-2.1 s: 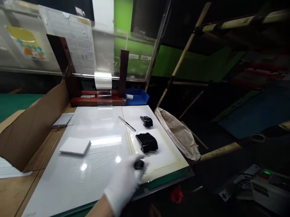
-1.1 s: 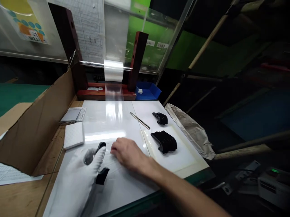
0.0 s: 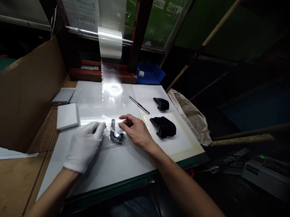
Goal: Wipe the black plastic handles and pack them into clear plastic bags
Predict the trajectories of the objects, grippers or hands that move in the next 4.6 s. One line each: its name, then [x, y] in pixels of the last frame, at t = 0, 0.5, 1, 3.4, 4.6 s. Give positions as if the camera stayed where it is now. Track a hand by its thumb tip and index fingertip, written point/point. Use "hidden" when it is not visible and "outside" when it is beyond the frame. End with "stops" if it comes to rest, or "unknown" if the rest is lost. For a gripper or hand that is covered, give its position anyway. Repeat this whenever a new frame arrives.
white wiping sponge: [68, 116] [68, 116] [68, 116] [107, 208] [106, 191]
left hand: [105, 124]/[105, 133] [107, 133]/[108, 126] [165, 143]/[154, 137] unknown
right hand: [121, 123]/[119, 119] [130, 130]/[126, 129] [166, 157]/[161, 152] outside/[95, 213] [105, 203]/[100, 191]

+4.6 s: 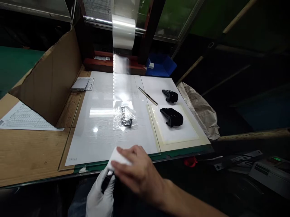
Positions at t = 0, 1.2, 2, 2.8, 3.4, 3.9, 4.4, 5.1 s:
black plastic handle: [106, 181] [112, 168] [112, 169] [116, 159] [114, 167] [112, 173] [108, 174] [101, 176]
white wiping sponge: [119, 160] [122, 150] [134, 167] [133, 140] [129, 146] [125, 153] [123, 171] [115, 163]
left hand: [112, 175]/[109, 165] [102, 157]/[111, 149] [110, 165]/[108, 152] [112, 150]/[121, 160] [112, 154]/[116, 155] [114, 162]/[119, 167] unknown
right hand: [119, 165]/[115, 158] [129, 157]/[118, 147] [133, 165]/[121, 156] [128, 154]/[124, 139] [129, 156]/[120, 146] [129, 160]/[121, 147] [137, 179]/[125, 158] [115, 174]/[105, 168]

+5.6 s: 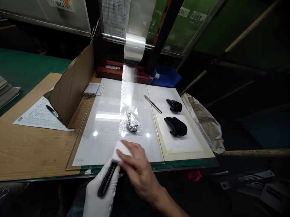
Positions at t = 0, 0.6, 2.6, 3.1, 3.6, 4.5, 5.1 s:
black plastic handle: [108, 178] [96, 182] [241, 154] [170, 163] [134, 111] [141, 121] [137, 121]
white wiping sponge: [121, 153] [105, 129] [104, 118] stops
clear plastic bag film: [130, 108] [130, 108] [130, 108] [130, 108] [130, 108] [137, 120] [139, 115]
left hand: [115, 173]/[114, 167] [104, 176]/[102, 161] [267, 158]/[240, 150] unknown
right hand: [118, 173]/[111, 161] [99, 139]/[101, 127] [185, 173]/[182, 171] [177, 157]/[177, 145] [129, 103]/[130, 105] [148, 146]/[147, 148] [147, 146]/[147, 148]

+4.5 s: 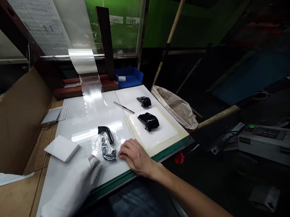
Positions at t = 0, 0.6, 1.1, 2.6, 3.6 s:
clear plastic bag film: [102, 133] [104, 127] [103, 129] [110, 138] [107, 146]
slim utility knife: [124, 108] [124, 108] [124, 108] [118, 101] [122, 106]
left hand: [100, 163]/[102, 165] [104, 128]/[106, 131] unknown
right hand: [120, 154]/[120, 157] [120, 155]/[120, 156] [120, 155]/[118, 156] [114, 101]/[113, 104] [113, 141]/[106, 138]

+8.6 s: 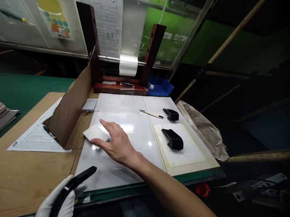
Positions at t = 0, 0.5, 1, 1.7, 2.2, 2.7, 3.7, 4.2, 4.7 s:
black plastic handle: hidden hidden hidden [107, 209] [107, 210] [107, 211] [116, 195] [116, 191] [116, 188]
white wiping sponge: [95, 134] [111, 190] [122, 185] [126, 174] [129, 163] [111, 187] [127, 173] [140, 195] [137, 178]
right hand: [90, 144]/[98, 124] [122, 196]/[115, 175] [117, 211]/[112, 195] [122, 193]/[117, 188] [122, 187]/[118, 179] [116, 195]/[107, 186] [133, 182]/[121, 170] [137, 190]/[125, 181] [135, 186]/[127, 170]

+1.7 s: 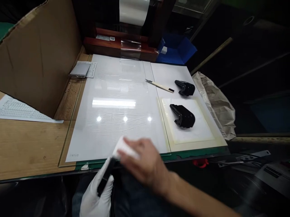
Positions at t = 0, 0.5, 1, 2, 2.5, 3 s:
black plastic handle: [106, 176] [105, 179] [104, 182] [114, 167] [114, 165] [113, 162]
white wiping sponge: [126, 150] [130, 140] [108, 163] [127, 150] [142, 178] [139, 158]
right hand: [120, 170]/[115, 164] [120, 164]/[115, 156] [113, 170]/[102, 163] [133, 158]/[119, 146] [139, 176]/[123, 160] [136, 169]/[126, 148]

